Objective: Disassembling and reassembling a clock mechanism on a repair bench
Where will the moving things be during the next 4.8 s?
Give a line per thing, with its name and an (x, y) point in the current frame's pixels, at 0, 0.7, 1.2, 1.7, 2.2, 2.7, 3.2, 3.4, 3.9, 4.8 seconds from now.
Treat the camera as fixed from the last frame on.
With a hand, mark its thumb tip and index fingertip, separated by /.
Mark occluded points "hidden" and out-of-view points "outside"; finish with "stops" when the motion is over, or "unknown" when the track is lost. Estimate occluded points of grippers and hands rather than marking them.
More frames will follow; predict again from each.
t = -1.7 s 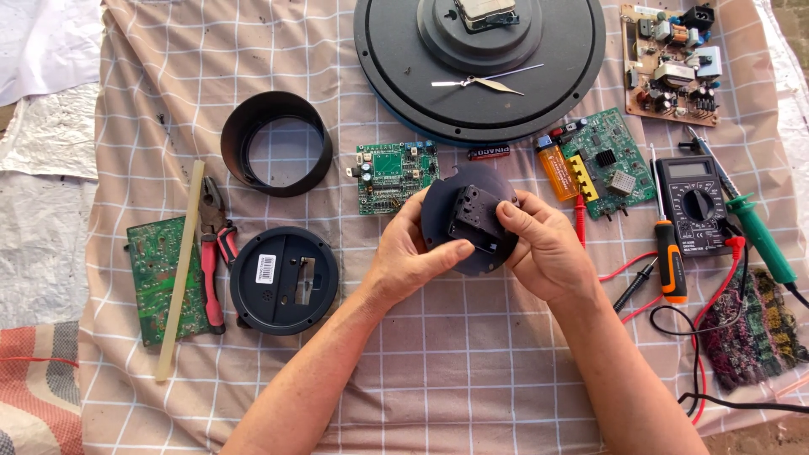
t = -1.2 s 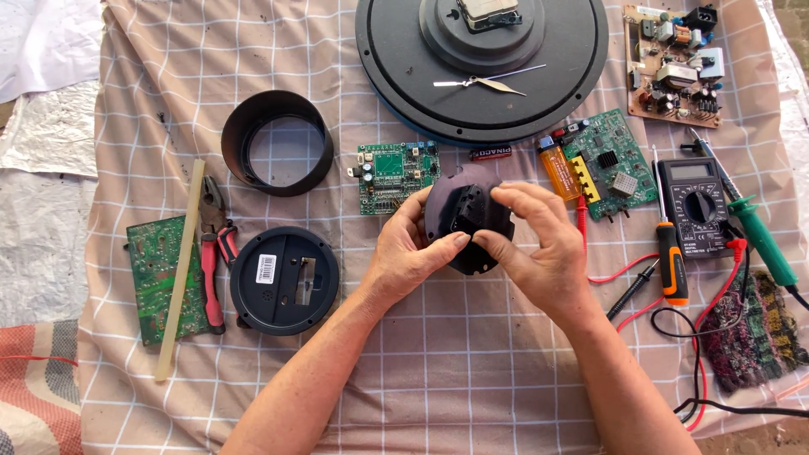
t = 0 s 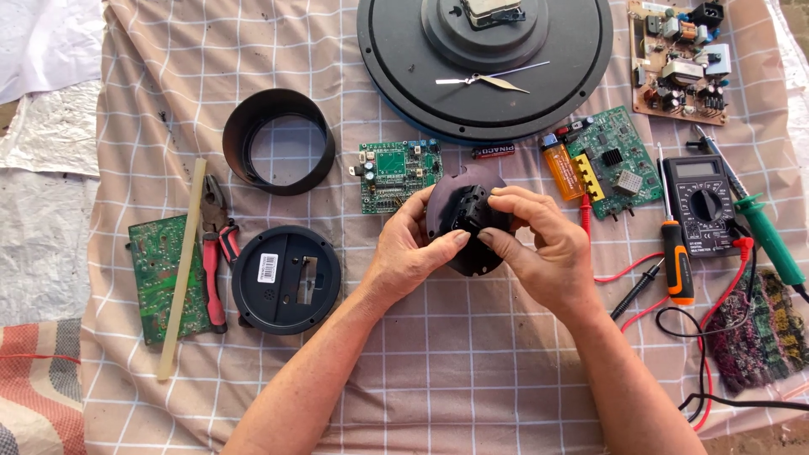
black rectangular mechanism cover: (482, 212) (484, 211) (486, 212) (485, 213) (481, 211) (465, 214) (469, 227) (466, 227) (469, 225) (473, 220)
left hand: (465, 234)/(452, 184) (466, 233)/(453, 186) (468, 238)/(455, 186) (473, 242)/(460, 188) (467, 237)/(455, 187) (460, 228)/(445, 195) (464, 233)/(447, 211) (461, 232)/(444, 207) (468, 218)/(449, 210) (473, 234)/(455, 210)
right hand: (480, 230)/(495, 202) (483, 231)/(497, 202) (482, 233)/(495, 205) (479, 233)/(490, 208) (475, 234)/(483, 210) (495, 225)/(535, 164) (474, 245)/(498, 182) (471, 245)/(496, 184) (475, 235)/(497, 188) (477, 234)/(498, 186)

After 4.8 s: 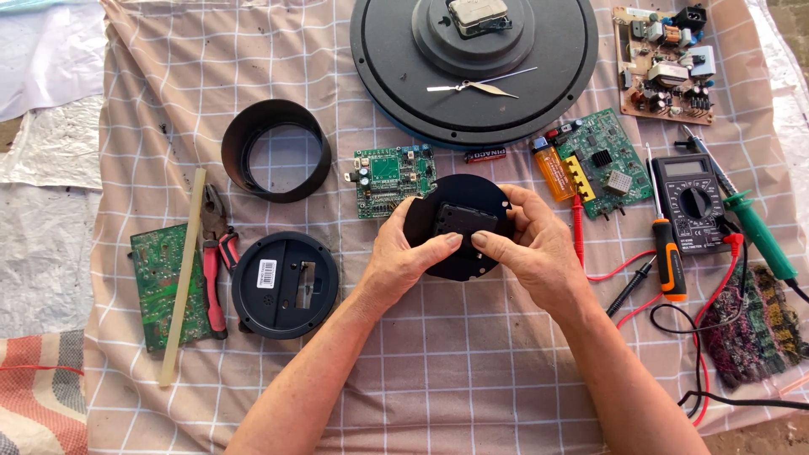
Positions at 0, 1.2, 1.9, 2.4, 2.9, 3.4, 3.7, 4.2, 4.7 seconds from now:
left hand: (466, 237)/(448, 215) (460, 225)/(435, 228) (463, 222)/(451, 222) (468, 224)/(451, 222) (432, 197)/(444, 205) (431, 203)/(443, 209) (466, 236)/(448, 211) (458, 238)/(441, 211) (446, 223)/(436, 208)
right hand: (471, 238)/(490, 190) (471, 233)/(487, 202) (486, 211)/(488, 194) (485, 215)/(492, 192) (461, 250)/(493, 179) (467, 249)/(480, 199) (466, 251)/(476, 205) (480, 245)/(502, 182) (467, 247)/(508, 175)

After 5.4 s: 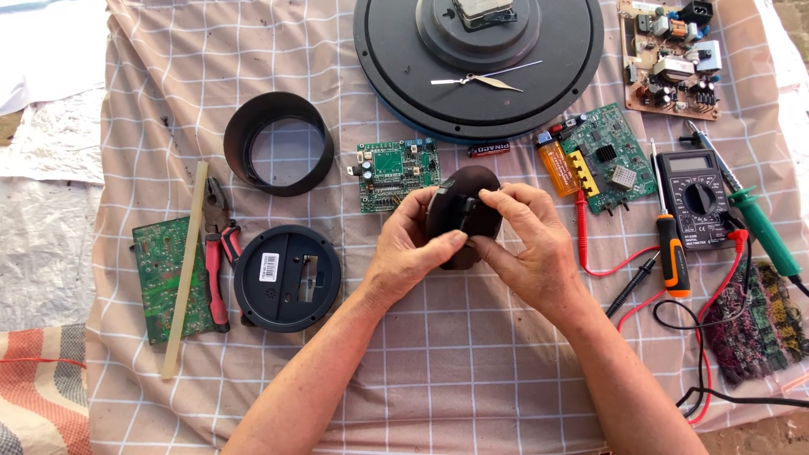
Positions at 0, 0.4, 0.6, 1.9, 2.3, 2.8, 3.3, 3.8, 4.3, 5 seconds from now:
black rectangular mechanism cover: (478, 216) (482, 217) (481, 217) (486, 221) (487, 222) (481, 218) (476, 222) (488, 226) (483, 216) (531, 201)
left hand: (470, 238)/(454, 196) (466, 236)/(457, 196) (460, 234)/(452, 195) (465, 233)/(457, 199) (461, 230)/(456, 196) (463, 230)/(457, 198) (464, 232)/(455, 194) (456, 236)/(456, 198) (458, 224)/(451, 195) (455, 217)/(449, 193)
right hand: (473, 238)/(485, 194) (485, 226)/(489, 198) (473, 238)/(489, 193) (474, 233)/(489, 201) (468, 234)/(492, 202) (470, 236)/(483, 186) (476, 235)/(475, 202) (497, 218)/(497, 206) (470, 231)/(486, 186) (528, 196)/(543, 172)

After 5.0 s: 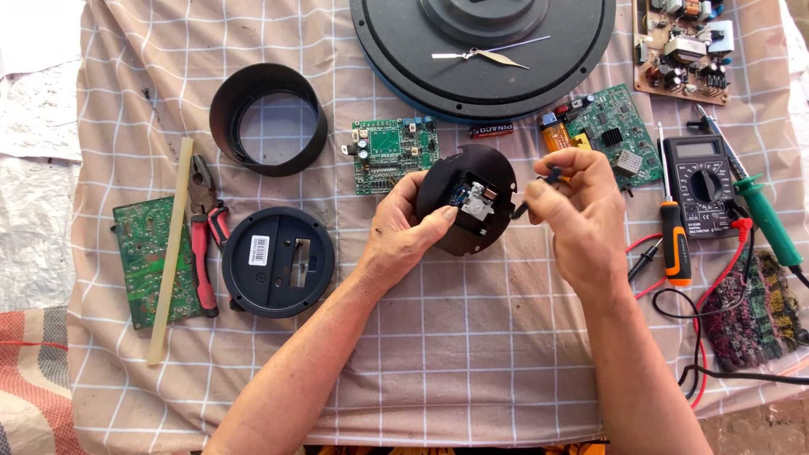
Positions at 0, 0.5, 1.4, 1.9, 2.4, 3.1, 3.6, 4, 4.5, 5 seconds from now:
black rectangular mechanism cover: (537, 191) (530, 200) (538, 200) (564, 169) (546, 183) (492, 209) stops
left hand: (458, 206)/(451, 181) (446, 202)/(437, 179) (444, 209)/(438, 187) (441, 210)/(435, 186) (448, 209)/(437, 184) (459, 217)/(448, 188) (463, 222)/(452, 189) (465, 222)/(454, 191) (468, 230)/(457, 183) (469, 233)/(458, 180)
right hand: (535, 185)/(551, 161) (535, 170)/(559, 181) (536, 224)/(534, 175) (547, 192)/(586, 154) (526, 209)/(571, 167) (481, 232)/(511, 189) (482, 231)/(510, 188) (480, 231)/(511, 188) (485, 228)/(508, 187) (487, 223)/(504, 188)

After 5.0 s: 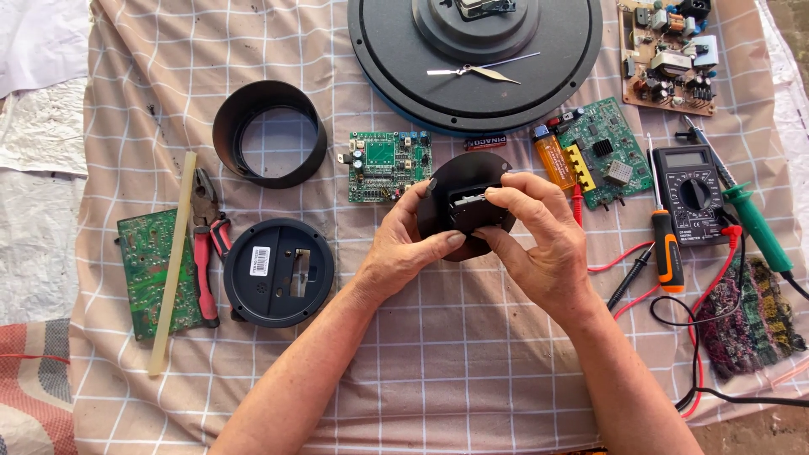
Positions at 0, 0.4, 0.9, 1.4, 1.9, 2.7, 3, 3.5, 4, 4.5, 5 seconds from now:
black rectangular mechanism cover: (482, 214) (478, 215) (478, 215) (481, 215) (479, 211) (485, 211) (485, 210) (484, 210) (486, 206) (485, 204) (502, 194)
left hand: (461, 235)/(450, 184) (455, 230)/(445, 184) (460, 235)/(447, 188) (465, 243)/(451, 196) (458, 229)/(445, 194) (448, 216)/(444, 195) (449, 220)/(443, 197) (449, 220)/(443, 196) (446, 220)/(441, 195) (448, 223)/(444, 194) (439, 211)/(440, 186)
right hand: (478, 225)/(493, 190) (478, 224)/(485, 192) (485, 216)/(493, 186) (483, 219)/(501, 191) (473, 222)/(502, 195) (461, 234)/(499, 189) (462, 236)/(499, 188) (462, 236)/(499, 187) (461, 232)/(497, 184) (463, 232)/(495, 186) (485, 226)/(517, 177)

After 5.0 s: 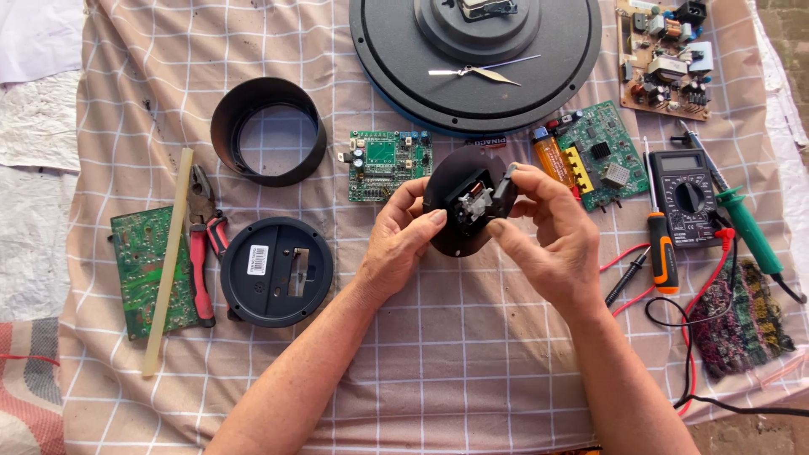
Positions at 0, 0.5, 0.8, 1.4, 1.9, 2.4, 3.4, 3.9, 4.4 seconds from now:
round black plate with clock mechanism: (468, 201) (466, 201) (466, 201) (467, 202) (467, 203) (469, 211) (472, 209) (470, 217) (468, 217)
black rectangular mechanism cover: (503, 193) (561, 191) (557, 195) (529, 184) (514, 189) (548, 171) (538, 179) (531, 187) (524, 192)
left hand: (439, 211)/(440, 186) (436, 213)/(438, 188) (435, 212)/(437, 187) (438, 209)/(440, 186) (439, 208)/(442, 187) (457, 226)/(447, 186) (453, 224)/(446, 179) (445, 228)/(443, 184) (444, 229)/(443, 188)
right hand: (486, 226)/(517, 177) (616, 201)/(554, 163) (615, 203)/(547, 167) (533, 207)/(543, 166) (500, 213)/(529, 176) (560, 179)/(561, 157) (541, 198)/(558, 163) (529, 211)/(550, 171) (521, 219)/(544, 176)

